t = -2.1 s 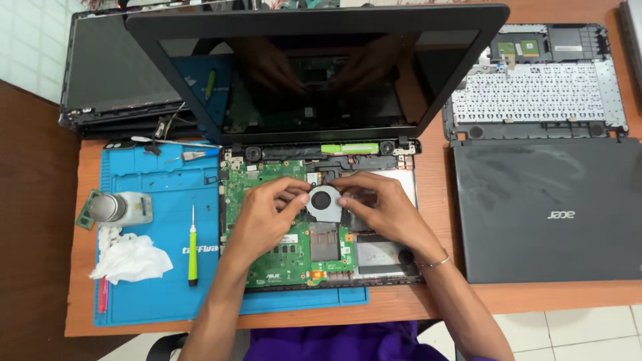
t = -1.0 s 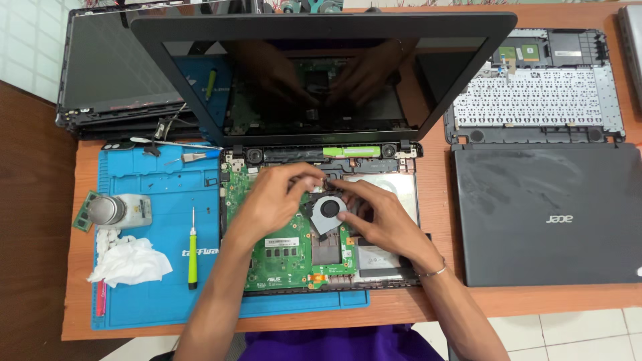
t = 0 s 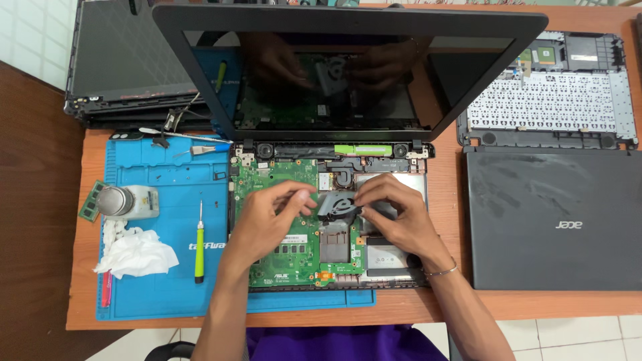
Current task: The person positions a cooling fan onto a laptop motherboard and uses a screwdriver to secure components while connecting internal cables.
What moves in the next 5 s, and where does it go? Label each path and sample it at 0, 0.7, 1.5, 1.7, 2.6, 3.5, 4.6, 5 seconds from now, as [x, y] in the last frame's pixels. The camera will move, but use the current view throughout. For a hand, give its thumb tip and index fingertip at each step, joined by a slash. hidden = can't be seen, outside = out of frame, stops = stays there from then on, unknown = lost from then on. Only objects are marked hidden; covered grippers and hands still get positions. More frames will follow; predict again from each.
silver laptop cooling fan: [337, 207] [351, 204] [336, 208] [337, 211] stops
left hand: [306, 194]/[315, 190] [312, 193]/[321, 186] [325, 192]/[331, 177] [330, 188]/[333, 177] [312, 199]/[315, 182] [332, 224]/[339, 189] [322, 202]/[339, 185] [325, 214]/[336, 194]
right hand: [360, 214]/[358, 204] [362, 193]/[363, 181] [341, 193]/[343, 184] [350, 202]/[346, 177] [358, 207]/[358, 195] [366, 210]/[358, 192] [347, 234]/[350, 195] [349, 232]/[349, 194]

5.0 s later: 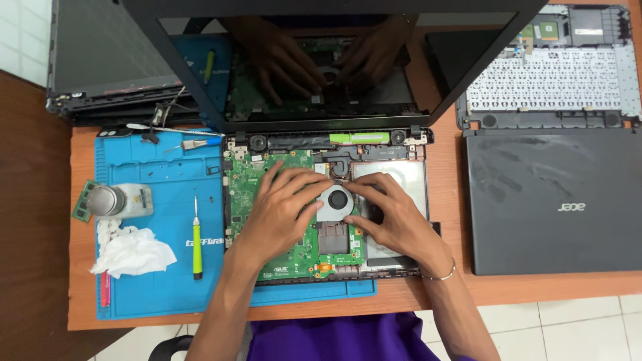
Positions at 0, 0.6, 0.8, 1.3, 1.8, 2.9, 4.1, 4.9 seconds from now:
left hand: [320, 206]/[330, 186] [333, 235]/[330, 188] [337, 230]/[343, 197] [333, 223]/[339, 197] [331, 222]/[337, 196] [322, 224]/[323, 193] [321, 235]/[317, 209] [307, 240]/[312, 226]
right hand: [345, 224]/[344, 185] [367, 234]/[363, 204] [362, 233]/[361, 200] [362, 234]/[360, 202] [360, 233]/[358, 205] [363, 232]/[363, 207] [351, 221]/[349, 188] [355, 217]/[352, 186]

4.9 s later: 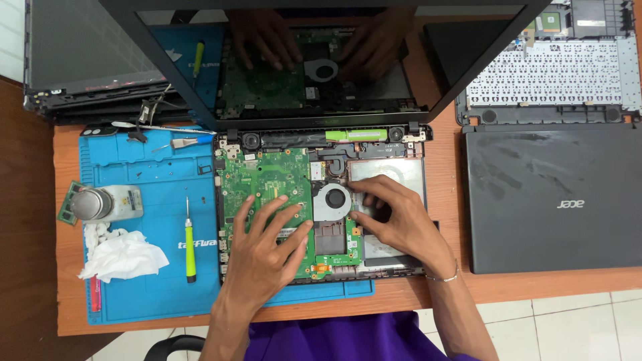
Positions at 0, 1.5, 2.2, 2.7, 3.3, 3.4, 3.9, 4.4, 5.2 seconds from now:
left hand: [303, 241]/[308, 227] [318, 254]/[319, 227] [314, 246]/[321, 223] [327, 239]/[326, 209] [322, 237]/[321, 207] [320, 237]/[321, 207] [321, 238]/[322, 211] [322, 238]/[322, 208] [317, 240]/[319, 213]

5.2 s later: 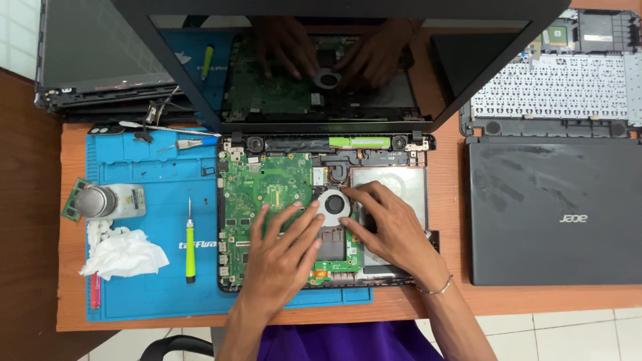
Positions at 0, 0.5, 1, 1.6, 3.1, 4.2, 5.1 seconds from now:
lime green screwdriver: [191, 246] [191, 246] [191, 246] [191, 246] [291, 181] [310, 177] hidden
left hand: [317, 243]/[320, 217] [280, 242]/[282, 221] [317, 252]/[317, 226] [259, 238]/[255, 214] [275, 196]/[285, 185] [290, 195]/[302, 182] [308, 197]/[313, 190]
right hand: [341, 222]/[345, 190] [342, 221]/[347, 195] [337, 223]/[345, 193] [335, 227]/[346, 191] [327, 235]/[332, 194] [328, 232]/[331, 192] [328, 231]/[336, 191]

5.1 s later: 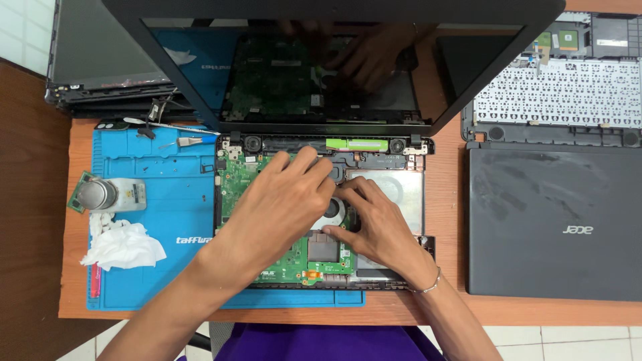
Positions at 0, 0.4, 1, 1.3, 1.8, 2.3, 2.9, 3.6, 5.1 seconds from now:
left hand: [303, 199]/[308, 192] [306, 188]/[311, 182] [308, 186]/[312, 179] [311, 195]/[322, 178] [318, 189]/[321, 181] [319, 187]/[320, 180] [310, 184]/[314, 175] stops

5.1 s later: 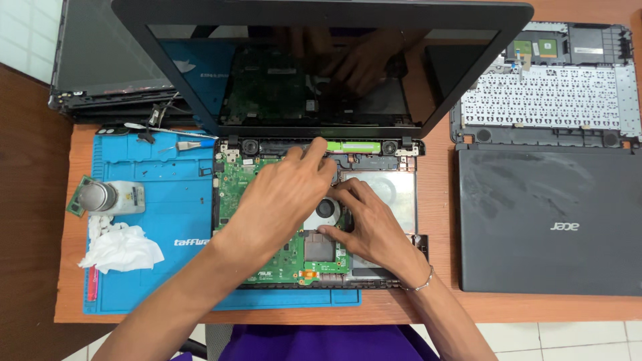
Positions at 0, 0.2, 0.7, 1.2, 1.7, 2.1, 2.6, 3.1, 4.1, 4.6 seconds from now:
lime green screwdriver: hidden hidden [276, 174] [240, 200] [249, 210] [258, 213] [261, 216] [273, 220] [312, 232] [311, 231]
left hand: [303, 184]/[308, 172] [297, 186]/[304, 174] [275, 186]/[274, 179] [250, 204]/[234, 202] [251, 211]/[243, 207] [259, 216]/[251, 211] [262, 220]/[254, 213] [274, 224]/[265, 218] [311, 236]/[308, 228] [310, 234]/[308, 229]
right hand: [319, 233]/[327, 191] [320, 233]/[325, 192] [319, 231]/[325, 183] [324, 205]/[331, 172] [329, 207]/[327, 174] [328, 226]/[329, 172] [326, 223]/[330, 188] [324, 230]/[330, 186] [335, 234]/[338, 186] [334, 233]/[331, 192]

